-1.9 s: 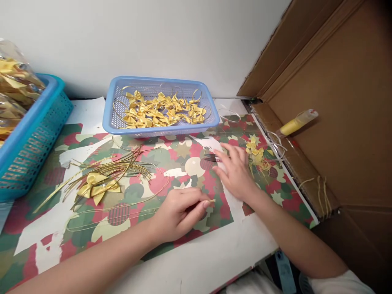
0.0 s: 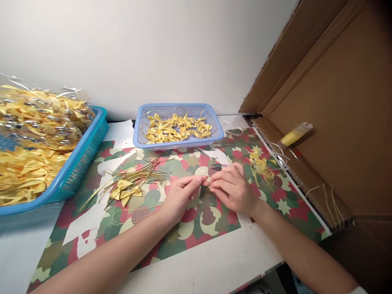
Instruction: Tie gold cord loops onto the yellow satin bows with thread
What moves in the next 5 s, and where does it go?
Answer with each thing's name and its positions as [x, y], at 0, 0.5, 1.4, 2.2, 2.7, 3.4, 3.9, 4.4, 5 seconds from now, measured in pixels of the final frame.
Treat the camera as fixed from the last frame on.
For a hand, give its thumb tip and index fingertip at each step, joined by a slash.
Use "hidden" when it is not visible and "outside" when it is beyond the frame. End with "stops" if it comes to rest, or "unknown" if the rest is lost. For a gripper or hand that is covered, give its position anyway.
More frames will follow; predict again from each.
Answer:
left hand: [204, 177]/[207, 181] [215, 191]/[216, 195] [207, 184]/[205, 193] [205, 184]/[202, 194] [204, 188]/[202, 199] [204, 191]/[200, 200] [204, 188]/[201, 198] [205, 190]/[203, 201] [206, 190]/[202, 201]
right hand: [213, 186]/[212, 190] [215, 183]/[214, 188] [206, 189]/[209, 185] [210, 186]/[212, 190] [211, 185]/[212, 190] [210, 186]/[212, 192] [210, 191]/[211, 192] stops

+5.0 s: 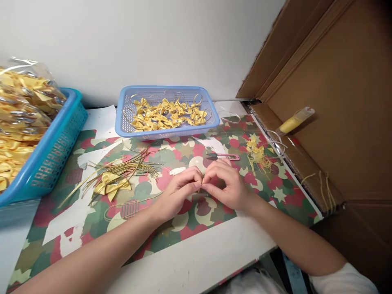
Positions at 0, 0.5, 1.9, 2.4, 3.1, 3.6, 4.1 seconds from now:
left hand: [200, 182]/[196, 193] [196, 177]/[186, 190] [192, 175]/[188, 187] [190, 172]/[183, 182] stops
right hand: [202, 182]/[207, 188] [209, 177]/[214, 180] [201, 184]/[201, 189] [204, 184]/[204, 190] [206, 185]/[206, 190] stops

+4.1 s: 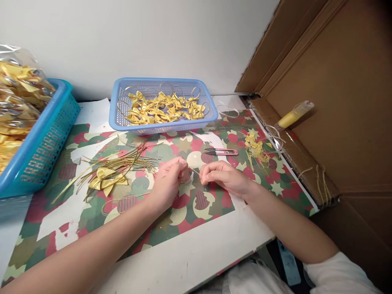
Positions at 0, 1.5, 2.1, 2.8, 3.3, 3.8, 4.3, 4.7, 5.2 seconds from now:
thin gold cord: [144, 194] [145, 193] [145, 193] [145, 193] [144, 193] [142, 195] [141, 196] [132, 196] [135, 196]
left hand: [187, 165]/[178, 175] [205, 178]/[204, 183] [206, 177]/[202, 185] [199, 170]/[200, 167] [189, 157]/[184, 159] [183, 155]/[178, 157] [182, 155]/[176, 157] [177, 152]/[173, 155] [182, 154]/[175, 155]
right hand: [204, 179]/[206, 184] [201, 169]/[198, 174] [201, 167]/[199, 177] [201, 168]/[201, 178] [201, 175]/[201, 184] [206, 175]/[207, 183] [212, 171]/[214, 181] [220, 170]/[221, 179] [206, 169]/[203, 168]

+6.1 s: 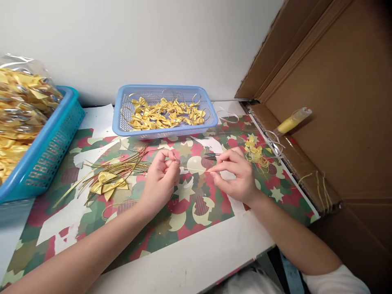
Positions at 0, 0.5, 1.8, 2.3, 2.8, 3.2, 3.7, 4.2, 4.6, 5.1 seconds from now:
thin gold cord: [137, 201] [146, 198] stops
left hand: [179, 160]/[173, 163] [201, 182]/[207, 170] [186, 162]/[187, 179] [202, 175]/[204, 180] [202, 179]/[201, 188] [202, 179]/[202, 187] [198, 174]/[199, 182] [200, 180]/[197, 194] [199, 180]/[192, 194] [196, 179]/[192, 191]
right hand: [215, 170]/[211, 176] [213, 176]/[210, 182] [211, 171]/[210, 178] [210, 178]/[209, 186] [203, 178]/[203, 177] [201, 181]/[207, 184] [204, 173]/[210, 178] [204, 174]/[210, 178] [202, 177]/[208, 181] [202, 182]/[203, 181]

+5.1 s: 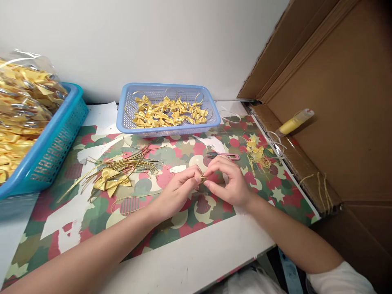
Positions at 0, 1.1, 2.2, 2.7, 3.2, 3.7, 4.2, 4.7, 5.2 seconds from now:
left hand: [198, 177]/[194, 189] [199, 169]/[192, 185] [193, 163]/[187, 179] [193, 162]/[187, 179] [196, 163]/[189, 178] [193, 162]/[187, 178] [188, 159]/[183, 174] stops
right hand: [204, 180]/[206, 179] [204, 180]/[204, 180] [207, 184]/[208, 189] [212, 180]/[207, 178] [197, 182]/[196, 179] [197, 182]/[198, 186] [200, 184]/[200, 190] [198, 185]/[193, 190] [200, 182]/[199, 192]

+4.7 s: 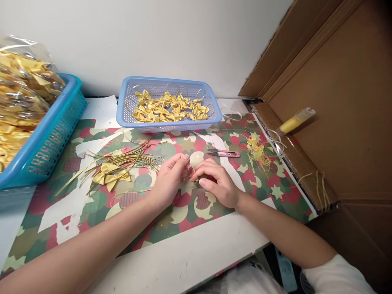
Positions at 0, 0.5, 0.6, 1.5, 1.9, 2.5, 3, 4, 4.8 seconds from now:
thin gold cord: [145, 191] [144, 191] [144, 191] [144, 191] [143, 191] [148, 189] [154, 188] [152, 187] [146, 190]
pink thread snips: [223, 153] [223, 153] [223, 153] [223, 153] [223, 153] [223, 153] [223, 153] [222, 152] [214, 164]
left hand: [188, 155]/[185, 171] [189, 155]/[184, 171] [189, 154]/[183, 169] [187, 153]/[180, 167] [184, 152]/[177, 166] [203, 174]/[195, 187] [213, 175]/[207, 196] [202, 170]/[203, 184] [195, 159]/[197, 173]
right hand: [198, 180]/[194, 186] [201, 178]/[199, 188] [202, 179]/[200, 189] [205, 183]/[206, 193] [209, 183]/[211, 193] [231, 167]/[228, 173] [218, 177]/[214, 182] [220, 155]/[226, 151] [215, 162]/[211, 174]

